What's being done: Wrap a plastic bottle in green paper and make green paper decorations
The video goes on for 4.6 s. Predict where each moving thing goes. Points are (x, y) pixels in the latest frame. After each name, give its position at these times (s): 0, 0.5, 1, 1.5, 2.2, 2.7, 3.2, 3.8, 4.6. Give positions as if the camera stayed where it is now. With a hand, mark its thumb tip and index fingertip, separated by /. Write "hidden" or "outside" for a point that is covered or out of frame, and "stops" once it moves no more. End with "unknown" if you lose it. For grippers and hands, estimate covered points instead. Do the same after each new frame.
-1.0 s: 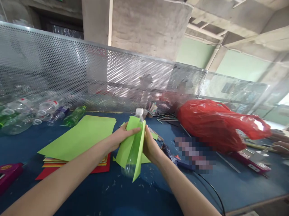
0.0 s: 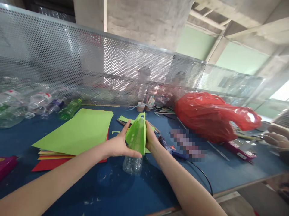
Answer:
clear plastic bottle with white cap: (136, 148) (133, 149) (130, 133) (132, 132) (124, 130) (129, 131) (131, 131) (132, 132) (135, 131)
green paper wrapping sheet: (137, 136) (134, 140) (130, 138) (132, 136) (123, 129) (127, 132) (130, 133) (132, 133) (134, 134)
left hand: (140, 155)/(130, 123) (136, 165)/(127, 126) (130, 152)/(124, 126) (132, 152)/(123, 125) (122, 135)/(127, 131) (128, 147)/(126, 131) (123, 147)/(124, 135) (128, 147)/(124, 129) (124, 154)/(138, 139)
right hand: (145, 120)/(134, 124) (139, 122)/(130, 129) (139, 119)/(126, 125) (142, 120)/(129, 124) (134, 124)/(126, 122) (128, 127)/(128, 123) (127, 129)/(129, 123) (130, 127)/(134, 118) (144, 118)/(130, 123)

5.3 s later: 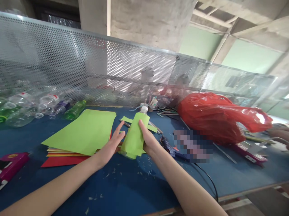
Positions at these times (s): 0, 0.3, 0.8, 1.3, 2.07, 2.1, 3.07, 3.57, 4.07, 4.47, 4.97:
clear plastic bottle with white cap: (135, 134) (134, 138) (133, 137) (133, 136) (130, 140) (130, 140) (124, 137) (123, 133) (125, 136) stops
green paper wrapping sheet: (135, 136) (134, 138) (133, 137) (133, 137) (130, 142) (130, 142) (124, 138) (122, 134) (125, 137) (126, 138) (126, 139)
left hand: (127, 134)/(124, 124) (133, 147)/(126, 127) (135, 157)/(130, 128) (134, 156)/(131, 128) (136, 144)/(129, 135) (136, 144)/(131, 136) (128, 136)/(131, 139) (122, 132)/(128, 137) (128, 136)/(130, 135) (130, 141)/(130, 135) (133, 151)/(130, 135)
right hand: (139, 120)/(133, 123) (138, 120)/(129, 128) (139, 121)/(129, 128) (140, 121)/(131, 127) (134, 124)/(128, 128) (134, 124)/(128, 128) unknown

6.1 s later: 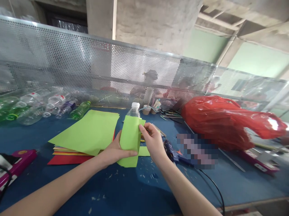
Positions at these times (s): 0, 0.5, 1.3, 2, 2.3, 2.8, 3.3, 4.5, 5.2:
clear plastic bottle with white cap: (130, 136) (127, 141) (134, 132) (136, 135) (136, 135) (138, 135) (139, 136) (143, 136) (143, 137)
green paper wrapping sheet: (130, 140) (126, 143) (133, 133) (135, 136) (135, 136) (137, 136) (138, 136) (142, 140) (140, 146)
left hand: (139, 152)/(130, 130) (130, 144)/(132, 146) (133, 144)/(131, 125) (131, 138)/(134, 127) (127, 133)/(132, 129) (131, 142)/(136, 129) (129, 134)/(134, 133) (136, 161)/(145, 142) (140, 141)/(132, 123)
right hand: (140, 125)/(142, 130) (137, 126)/(136, 129) (141, 123)/(136, 126) (137, 128)/(136, 126) (139, 126)/(137, 127) (141, 127)/(140, 125) (141, 126)/(141, 125) (145, 125)/(142, 125) (140, 131)/(136, 127)

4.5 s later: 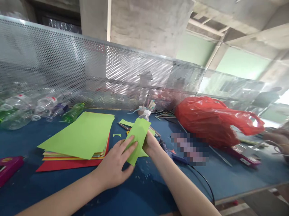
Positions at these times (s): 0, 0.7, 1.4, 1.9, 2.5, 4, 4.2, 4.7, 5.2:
clear plastic bottle with white cap: (138, 137) (137, 138) (126, 137) (126, 141) (125, 137) (123, 137) (122, 136) (124, 137) (121, 140)
green paper wrapping sheet: (137, 140) (134, 146) (125, 145) (125, 146) (124, 142) (123, 142) (122, 141) (123, 143) (120, 148)
left hand: (131, 162)/(139, 143) (134, 142)/(126, 124) (132, 140)/(128, 134) (134, 147)/(124, 128) (131, 148)/(123, 128) (130, 148)/(123, 128) (130, 143)/(122, 127) (132, 145)/(123, 128) (130, 147)/(130, 131)
right hand: (139, 125)/(136, 126) (134, 132)/(130, 128) (143, 122)/(141, 120) (137, 126)/(140, 128) (135, 131)/(137, 133) (133, 130)/(135, 132) (131, 130)/(132, 131) (128, 134)/(128, 139) (136, 127)/(135, 122)

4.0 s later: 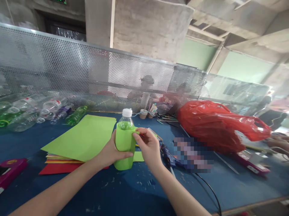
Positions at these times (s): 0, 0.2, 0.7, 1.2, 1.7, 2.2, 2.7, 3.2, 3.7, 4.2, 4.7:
clear plastic bottle with white cap: (125, 140) (124, 139) (125, 140) (123, 144) (122, 150) (123, 148) (125, 147) (129, 147) (132, 147) (136, 143) (134, 144)
green paper wrapping sheet: (125, 146) (124, 145) (125, 147) (122, 152) (120, 156) (122, 154) (125, 151) (129, 147) (132, 148) (135, 144) (133, 145)
left hand: (132, 152)/(125, 132) (132, 147)/(124, 130) (134, 149)/(125, 131) (132, 151)/(132, 135) (129, 150)/(130, 139) (130, 148)/(128, 140) (133, 147)/(128, 135) (135, 142)/(130, 136) (136, 143)/(127, 131) (139, 161)/(138, 138) (133, 157)/(134, 141)
right hand: (135, 134)/(137, 135) (133, 134)/(134, 135) (130, 138)/(130, 143) (138, 131)/(136, 126) (131, 140)/(130, 126) (128, 137)/(133, 124) (131, 133)/(131, 129) (134, 132)/(135, 131) (133, 133)/(136, 129) (137, 133)/(139, 130) (137, 135)/(141, 132)

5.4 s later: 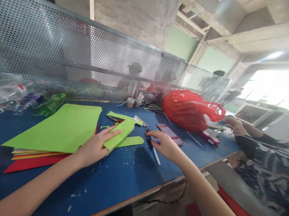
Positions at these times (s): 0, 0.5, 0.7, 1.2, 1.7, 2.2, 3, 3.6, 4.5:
blue hot glue gun: (153, 139) (153, 140) (160, 137) (138, 153) (138, 143) (135, 144) (146, 136) (148, 134) (126, 153)
left hand: (111, 146)/(122, 130) (110, 150)/(122, 137) (108, 146)/(120, 136) (112, 140)/(118, 129) (113, 140)/(119, 130) (112, 141)/(120, 131) (111, 141)/(119, 131) stops
right hand: (152, 142)/(145, 136) (160, 146)/(155, 138) (158, 144)/(156, 136) (131, 157)/(129, 153) (132, 146)/(128, 144) (128, 148)/(123, 141) (140, 139)/(137, 138) (141, 137)/(139, 136) (117, 159)/(113, 150)

